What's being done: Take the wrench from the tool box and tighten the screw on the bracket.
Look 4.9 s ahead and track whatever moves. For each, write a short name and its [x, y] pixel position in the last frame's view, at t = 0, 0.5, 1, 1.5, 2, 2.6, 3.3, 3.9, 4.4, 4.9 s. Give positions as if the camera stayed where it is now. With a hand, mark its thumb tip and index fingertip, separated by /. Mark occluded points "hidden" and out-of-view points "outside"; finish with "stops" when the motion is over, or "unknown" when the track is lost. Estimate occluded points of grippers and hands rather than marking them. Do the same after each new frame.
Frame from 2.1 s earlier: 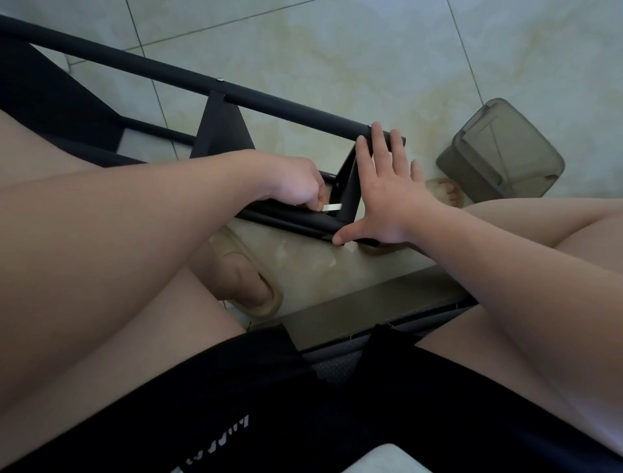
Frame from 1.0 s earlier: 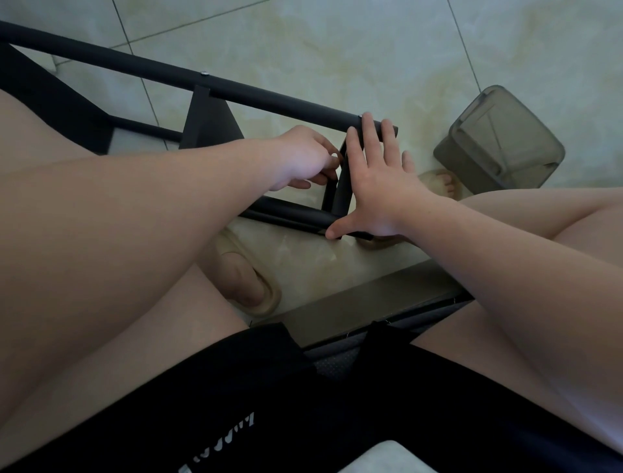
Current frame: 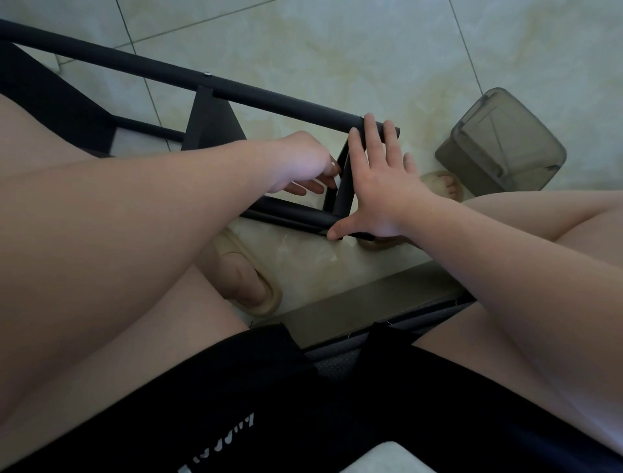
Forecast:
small silver wrench: [337, 178] [335, 180] [333, 185] [329, 191] [328, 196] [327, 202] [333, 187] [332, 178] stops
left hand: [333, 166]/[339, 172] [335, 165]/[338, 178] [333, 173]/[333, 183] [323, 184]/[325, 189] [321, 191]/[320, 201] [319, 201]/[319, 203] [335, 178]/[331, 179] [328, 162]/[334, 167] [331, 167]/[335, 172] [329, 166]/[334, 173]

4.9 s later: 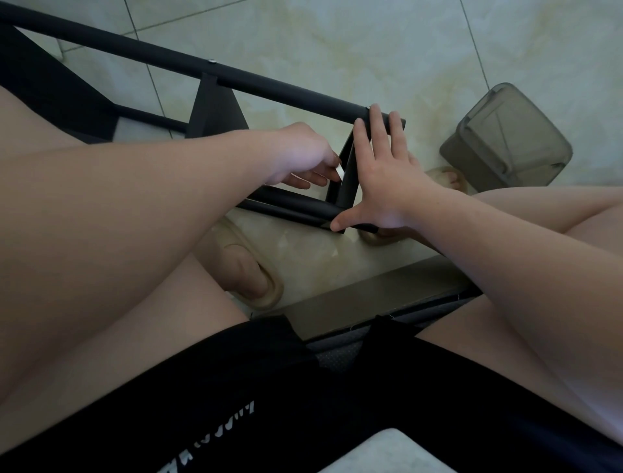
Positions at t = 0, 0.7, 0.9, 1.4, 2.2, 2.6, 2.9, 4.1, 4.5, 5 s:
small silver wrench: [340, 171] [338, 173] [337, 177] [335, 178] [327, 188] [327, 194] [315, 156] outside [288, 3] [301, 100]
black three-tier bracket rack: [205, 124] [205, 123] [205, 123] [205, 121] [202, 123] [201, 127] [198, 117] [192, 12] [201, 0] [219, 41]
left hand: [334, 158]/[339, 165] [332, 164]/[337, 173] [330, 168]/[336, 177] [327, 169]/[333, 176] [316, 184]/[323, 190] [312, 195]/[321, 195] [286, 147]/[292, 155] outside outside [287, 91]/[288, 93]
right hand: [326, 228]/[360, 118] [326, 228]/[360, 118] [326, 228]/[360, 118] [325, 225]/[360, 119] [323, 227]/[358, 122] [324, 227]/[358, 122] [330, 210]/[357, 102] [340, 15]/outside [363, 27]/[362, 9] [361, 112]/[358, 94]

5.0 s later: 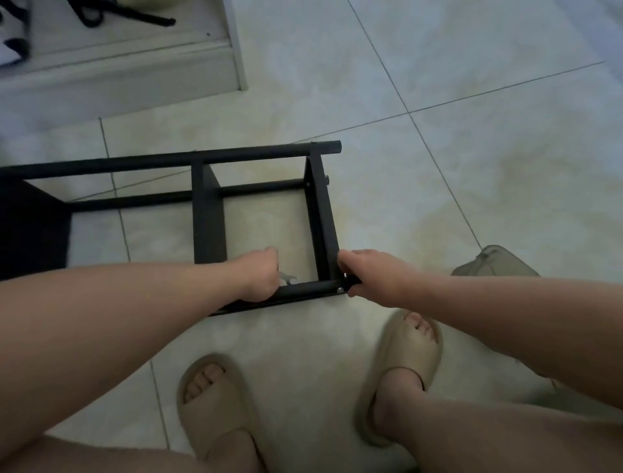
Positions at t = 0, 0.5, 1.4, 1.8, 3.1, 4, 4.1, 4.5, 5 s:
small silver wrench: [285, 278] [301, 260] [323, 250] [321, 247] [320, 259] [318, 273] [318, 273] [315, 263] [318, 259]
black three-tier bracket rack: [195, 229] [197, 221] [213, 213] stops
left hand: [269, 272]/[270, 269] [289, 257]/[295, 262] [322, 246]/[325, 249] [320, 244]/[320, 245] [315, 256]/[318, 258] [309, 279]/[311, 281] [310, 280]/[312, 282] [308, 261]/[312, 261] [318, 253]/[317, 252]
right hand: [351, 290]/[348, 273] [333, 296]/[322, 213] [329, 292]/[321, 215] stops

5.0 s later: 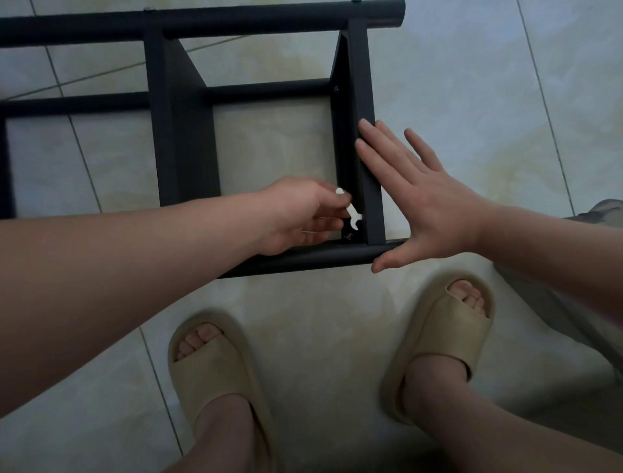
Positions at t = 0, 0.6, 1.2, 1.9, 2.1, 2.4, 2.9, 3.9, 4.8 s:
small silver wrench: [349, 208] [351, 192] [353, 199] [353, 208] [351, 210] [350, 215] [347, 226] [186, 173] [324, 178]
black three-tier bracket rack: [181, 129] [182, 130] [181, 129] [180, 129] [180, 129] [180, 129] [179, 129] [137, 152] [253, 159]
left hand: [350, 199]/[348, 198] [341, 183]/[348, 183] [346, 192]/[349, 193] [344, 201]/[351, 205] [341, 206]/[346, 207] [337, 213]/[344, 216] [330, 233]/[337, 237] [156, 172]/[165, 174] [296, 174]/[303, 182]
right hand: [362, 260]/[360, 139] [362, 260]/[360, 139] [361, 260]/[360, 138] [361, 259]/[360, 137] [361, 259]/[360, 137] [361, 259]/[360, 137] [361, 259]/[360, 138] [259, 280]/[235, 235] [384, 275]/[374, 247]

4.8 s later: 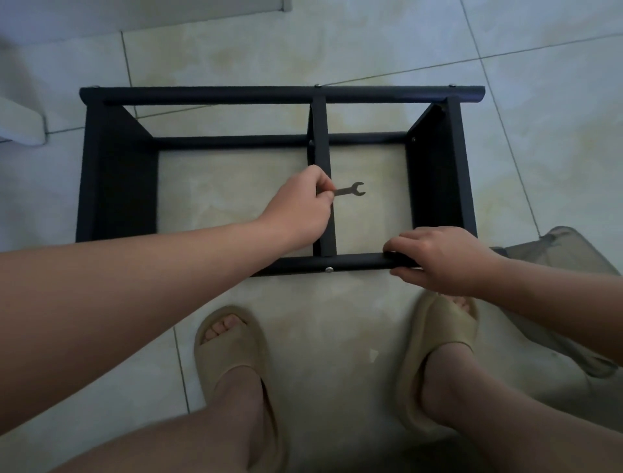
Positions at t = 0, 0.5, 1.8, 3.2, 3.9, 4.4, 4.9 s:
small silver wrench: [347, 190] [330, 188] [334, 230] [337, 232] [333, 242] [333, 249] [332, 252]
black three-tier bracket rack: [292, 178] [318, 179] [310, 183] stops
left hand: [327, 187]/[332, 192] [310, 192]/[319, 196] [332, 220]/[333, 225] [334, 227]/[338, 234] [323, 238]/[327, 243] [320, 252]/[325, 256] [323, 252]/[329, 253]
right hand: [387, 269]/[379, 249] [373, 284]/[365, 203] [346, 274]/[341, 195] stops

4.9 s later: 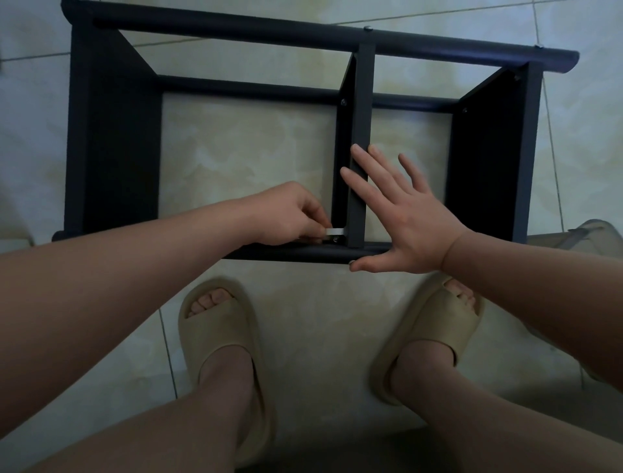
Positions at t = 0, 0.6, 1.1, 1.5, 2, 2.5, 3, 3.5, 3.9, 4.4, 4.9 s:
small silver wrench: [334, 232] [340, 207] [339, 200] [339, 205] [341, 210] [339, 215] [336, 221] [334, 227] [335, 231] [333, 225] [333, 209]
left hand: [324, 231]/[331, 233] [336, 203]/[340, 204] [331, 191]/[339, 195] [334, 195]/[339, 199] [337, 201]/[342, 210] [334, 206]/[340, 213] [325, 215]/[330, 225] [323, 227]/[326, 234] [322, 233]/[325, 239] [322, 221]/[330, 221] [339, 198]/[334, 198]

